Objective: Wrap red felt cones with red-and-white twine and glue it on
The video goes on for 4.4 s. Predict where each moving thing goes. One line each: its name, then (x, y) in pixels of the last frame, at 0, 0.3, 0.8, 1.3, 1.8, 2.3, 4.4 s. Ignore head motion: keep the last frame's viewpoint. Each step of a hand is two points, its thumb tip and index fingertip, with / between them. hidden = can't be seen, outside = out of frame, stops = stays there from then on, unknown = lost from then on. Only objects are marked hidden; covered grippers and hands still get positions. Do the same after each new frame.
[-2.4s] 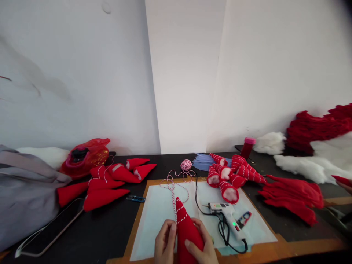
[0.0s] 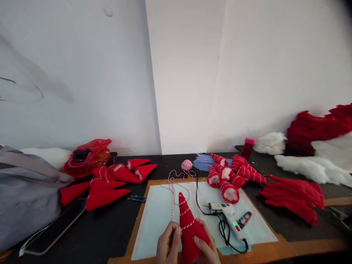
red felt cone with twine stripes: (190, 230) (189, 228) (186, 226) (189, 229) (190, 228) (186, 224) (202, 208)
red-and-white twine strand: (172, 210) (171, 209) (173, 211) (173, 211) (174, 212) (173, 211) (178, 217)
left hand: (180, 226)/(181, 239) (177, 224)/(177, 237) (180, 231)/(181, 243) (180, 230)/(181, 243) (182, 231)/(183, 243) (183, 231)/(184, 241) (184, 236)/(182, 247)
right hand: (197, 237)/(196, 223) (193, 237)/(196, 222) (198, 231)/(194, 221) (200, 229)/(196, 220) (197, 231)/(196, 220) (197, 228)/(194, 219) (198, 214)/(201, 202)

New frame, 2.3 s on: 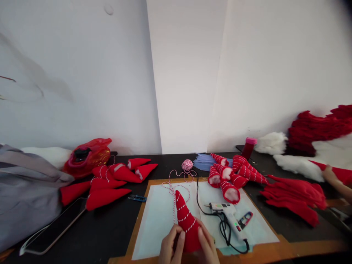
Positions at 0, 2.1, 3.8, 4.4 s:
red felt cone with twine stripes: (187, 224) (203, 208) (179, 217) (170, 227)
red-and-white twine strand: (174, 211) (179, 217) (164, 215) (157, 231)
left hand: (184, 231)/(185, 241) (185, 236)/(184, 248) (174, 239)/(177, 229) (169, 248)/(176, 239)
right hand: (198, 229)/(195, 219) (199, 214)/(202, 202) (185, 215)/(179, 207) (240, 221)/(242, 212)

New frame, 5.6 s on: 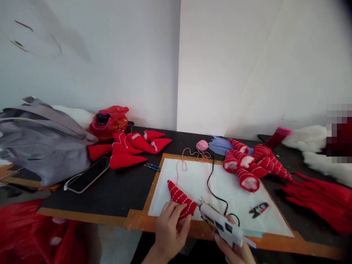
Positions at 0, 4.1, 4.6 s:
white hot glue gun: (224, 226) (229, 216) (213, 214)
right hand: (218, 236)/(218, 225) (220, 216)/(216, 223) (206, 217)/(203, 214)

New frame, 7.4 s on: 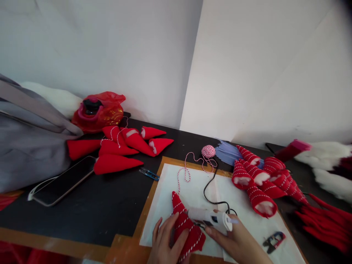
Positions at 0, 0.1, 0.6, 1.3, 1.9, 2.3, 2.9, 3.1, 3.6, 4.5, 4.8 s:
red felt cone with twine stripes: (185, 224) (185, 224) (185, 224) (185, 224) (184, 224) (184, 224) (201, 215) (201, 215) (207, 198) (202, 222) (199, 220)
white hot glue gun: (212, 220) (212, 219) (210, 217) (210, 211) (203, 209) (204, 210) (250, 215) (252, 218) stops
blue and green thread snips: hidden hidden hidden (221, 241) (221, 241) (221, 241) (221, 241) (223, 240) (232, 235) (237, 251) (236, 240)
left hand: (184, 243)/(187, 233) (184, 242)/(187, 232) (185, 242)/(187, 233) (185, 243)/(187, 232) (184, 243)/(187, 232) (185, 243)/(187, 232) (182, 253)/(179, 237) (186, 248)/(186, 232) (214, 215)/(215, 204) (198, 240)/(200, 217) (199, 237)/(205, 226)
right hand: (205, 227)/(205, 230) (204, 227)/(202, 228) (203, 226)/(200, 227) (203, 218)/(197, 215) (196, 218)/(192, 215) (197, 218)/(195, 219) (248, 220)/(253, 219) (225, 243)/(223, 232) (243, 247)/(233, 239) (231, 250)/(224, 238) (229, 238)/(225, 221)

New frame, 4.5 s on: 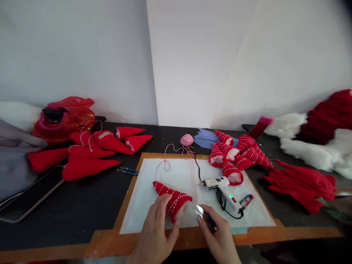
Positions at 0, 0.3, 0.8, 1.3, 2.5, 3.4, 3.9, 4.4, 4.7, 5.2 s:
white hot glue gun: (225, 190) (225, 190) (225, 190) (225, 190) (225, 190) (222, 188) (225, 213) (222, 220) (221, 218) (232, 209)
blue and green thread snips: (206, 217) (205, 208) (193, 214) (181, 214) (178, 218) (208, 220) stops
left hand: (171, 217)/(172, 197) (172, 214)/(177, 204) (171, 220)/(177, 217) (171, 225)/(177, 220) (168, 231)/(179, 224) (180, 204)/(183, 201) (184, 205)/(187, 203) (181, 202)/(186, 203) stops
right hand: (199, 217)/(196, 210) (198, 208)/(197, 196) (191, 216)/(189, 209) (183, 217)/(183, 218) (184, 222)/(181, 226) (224, 192)/(227, 188) (223, 224)/(222, 212) (219, 236)/(217, 225) (219, 237)/(215, 222) (229, 220)/(235, 230)

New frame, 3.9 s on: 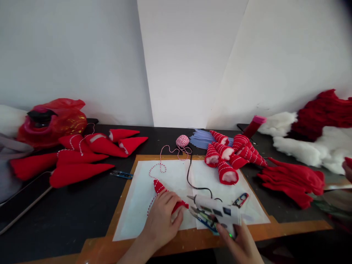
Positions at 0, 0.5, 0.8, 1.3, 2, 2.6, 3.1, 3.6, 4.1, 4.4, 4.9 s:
white hot glue gun: (221, 213) (218, 221) (217, 218) (227, 209) (231, 200) stops
left hand: (180, 207)/(182, 205) (177, 205)/(181, 205) (178, 204)/(182, 203) (177, 203)/(180, 204) (175, 206)/(179, 207) (175, 202)/(178, 203) (175, 202)/(178, 203) (175, 202)/(178, 203) (168, 204)/(175, 204) (168, 205)/(174, 205) (171, 203)/(175, 204)
right hand: (219, 224)/(218, 213) (215, 237)/(213, 226) (214, 238)/(210, 223) (225, 220)/(230, 229) (185, 204)/(179, 204) (188, 207)/(186, 208) (186, 207)/(186, 210) (187, 205)/(184, 201) (180, 212)/(178, 209) (176, 214)/(175, 215) (184, 208)/(182, 202)

